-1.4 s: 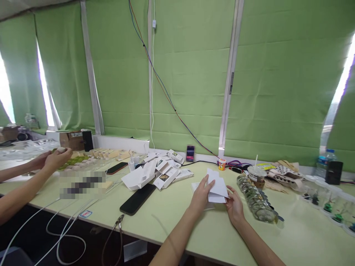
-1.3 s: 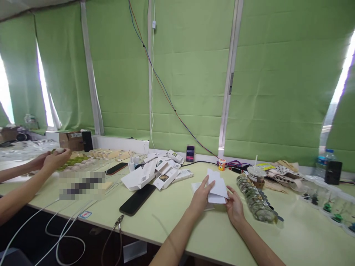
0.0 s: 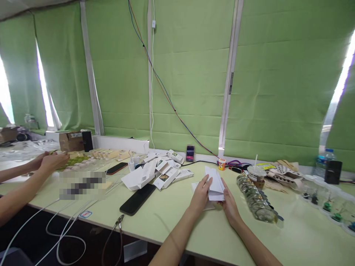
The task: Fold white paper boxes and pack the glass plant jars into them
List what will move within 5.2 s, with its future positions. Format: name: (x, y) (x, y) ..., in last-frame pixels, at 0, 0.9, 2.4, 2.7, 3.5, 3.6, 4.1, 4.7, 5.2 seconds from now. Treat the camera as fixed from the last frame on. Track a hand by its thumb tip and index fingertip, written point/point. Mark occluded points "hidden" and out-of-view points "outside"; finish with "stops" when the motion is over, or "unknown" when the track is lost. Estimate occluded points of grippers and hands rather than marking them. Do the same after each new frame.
plain white paper box insert: (215, 185) (217, 183) (228, 190) (228, 190) (228, 190) (228, 190) (228, 190) (228, 190) (224, 191)
white paper box with printed picture: (195, 187) (195, 187) (205, 199) (208, 203) (209, 188) (211, 192) (209, 188) (212, 188) (198, 182)
left hand: (206, 190)/(213, 178) (209, 197)/(214, 177) (196, 193)/(197, 178) (199, 203)/(206, 188) (211, 207)/(206, 184) (212, 210)/(208, 187) (211, 202)/(205, 177) (212, 199)/(203, 177) (202, 189)/(189, 174)
right hand: (224, 188)/(222, 179) (227, 187)/(224, 179) (214, 198)/(213, 193) (213, 195)/(213, 191) (216, 192)/(214, 188) (217, 191)/(213, 188) (216, 196)/(212, 186) (218, 193)/(212, 191) (228, 189)/(230, 186)

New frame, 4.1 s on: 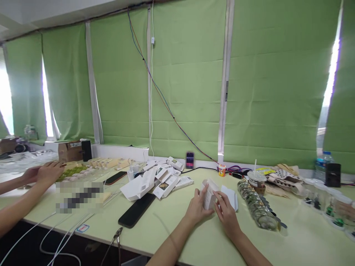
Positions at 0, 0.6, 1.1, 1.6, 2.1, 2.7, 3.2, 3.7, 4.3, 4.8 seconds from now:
plain white paper box insert: (230, 197) (230, 197) (225, 199) (225, 198) (229, 189) (220, 202) (216, 204) (215, 207) (224, 199) (224, 199)
white paper box with printed picture: (209, 195) (211, 196) (198, 190) (201, 189) stops
left hand: (213, 211)/(206, 184) (214, 207)/(203, 184) (203, 196)/(189, 182) (200, 199)/(190, 181) (202, 194)/(189, 179) (218, 215)/(212, 190) (208, 199)/(211, 193) (209, 199)/(213, 198) (218, 213)/(216, 193) (212, 210)/(217, 210)
right hand: (217, 203)/(213, 193) (219, 200)/(213, 199) (230, 196)/(232, 193) (235, 202)/(237, 192) (236, 196)/(238, 190) (227, 202)/(226, 202) (227, 202)/(225, 191) (223, 203)/(220, 202) (232, 196)/(230, 200) (231, 197)/(230, 201)

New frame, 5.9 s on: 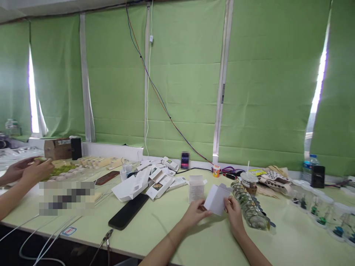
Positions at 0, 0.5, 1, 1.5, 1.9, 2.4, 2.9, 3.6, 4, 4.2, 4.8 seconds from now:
plain white paper box insert: (217, 199) (216, 201) (217, 210) (215, 208) (209, 197) (218, 201) (219, 201) (224, 201) (225, 199) (226, 199) (222, 200)
white paper box with printed picture: (196, 188) (196, 188) (196, 188) (196, 188) (196, 188) (196, 188) (201, 192) (205, 197) (209, 203) (210, 203) (208, 210)
left hand: (212, 211)/(212, 203) (209, 212)/(214, 203) (209, 222)/(214, 208) (213, 229)/(212, 206) (212, 215)/(206, 196) (194, 189)/(191, 180) (198, 194)/(196, 182) (209, 212)/(197, 180) (207, 203)/(200, 187) (206, 203)/(200, 192) (195, 187)/(204, 198)
right hand: (225, 197)/(225, 204) (223, 197)/(223, 203) (221, 201)/(219, 199) (221, 203)/(215, 198) (219, 206)/(221, 196) (223, 203)/(220, 200) (223, 202)/(221, 201) (226, 201)/(224, 200) stops

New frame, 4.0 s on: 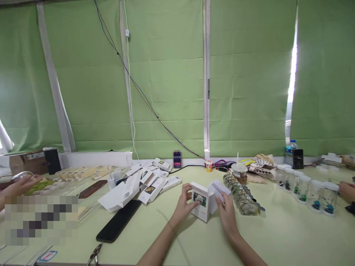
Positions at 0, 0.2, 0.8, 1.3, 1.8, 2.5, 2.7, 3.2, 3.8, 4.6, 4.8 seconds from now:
plain white paper box insert: (217, 194) (218, 194) (214, 196) (218, 193) (213, 190) (205, 185) (204, 187) (203, 190) (202, 193) stops
white paper box with printed picture: (200, 202) (201, 201) (199, 209) (203, 210) (203, 208) (204, 209) (205, 209) (204, 209) (204, 208) stops
left hand: (200, 201)/(192, 186) (199, 202)/(193, 191) (186, 187)/(197, 196) (196, 197)/(198, 201) (201, 203)/(200, 192) (202, 203)/(202, 193) (202, 203)/(201, 191) (201, 202)/(203, 191) (201, 203)/(203, 197) (201, 203)/(200, 198) (198, 200)/(196, 187)

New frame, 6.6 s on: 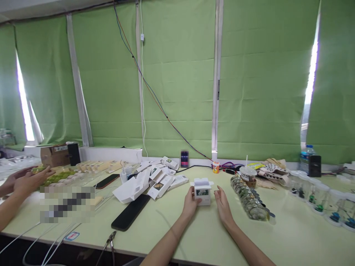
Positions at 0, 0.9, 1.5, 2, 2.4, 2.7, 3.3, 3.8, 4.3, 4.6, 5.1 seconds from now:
green coiled item in clear wrap: hidden hidden hidden hidden (247, 203) (247, 199) (247, 196) (235, 197) (234, 200) stops
left hand: (201, 201)/(198, 188) (214, 223)/(215, 224) (213, 223)/(214, 223) (220, 220)/(222, 219) (245, 205)/(242, 198) (235, 195)/(239, 193) (245, 201)/(245, 196) (229, 200)/(231, 196) (226, 201)/(229, 197) (226, 201)/(230, 197) (230, 205)/(232, 198)

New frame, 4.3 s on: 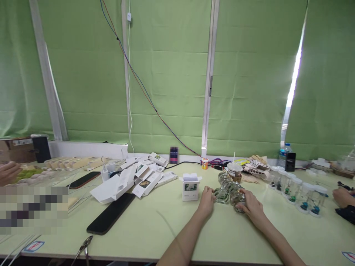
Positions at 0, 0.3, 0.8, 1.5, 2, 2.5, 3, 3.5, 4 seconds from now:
green coiled item in clear wrap: (221, 196) (222, 196) (221, 198) (227, 212) (217, 213) (217, 213) (217, 216) (217, 220) (216, 220)
left hand: (213, 197)/(217, 194) (213, 198)/(217, 193) (217, 202)/(219, 195) (226, 218)/(223, 209) (218, 219)/(215, 210) (221, 220)/(216, 209) (222, 220)/(220, 208) (223, 216)/(223, 210) (224, 217)/(224, 210)
right hand: (239, 202)/(239, 191) (239, 202)/(238, 191) (241, 197)/(241, 186) (252, 208)/(252, 203) (240, 215)/(238, 212) (246, 214)/(242, 208) (232, 213)/(229, 213) (231, 213)/(229, 210) (229, 215)/(227, 212)

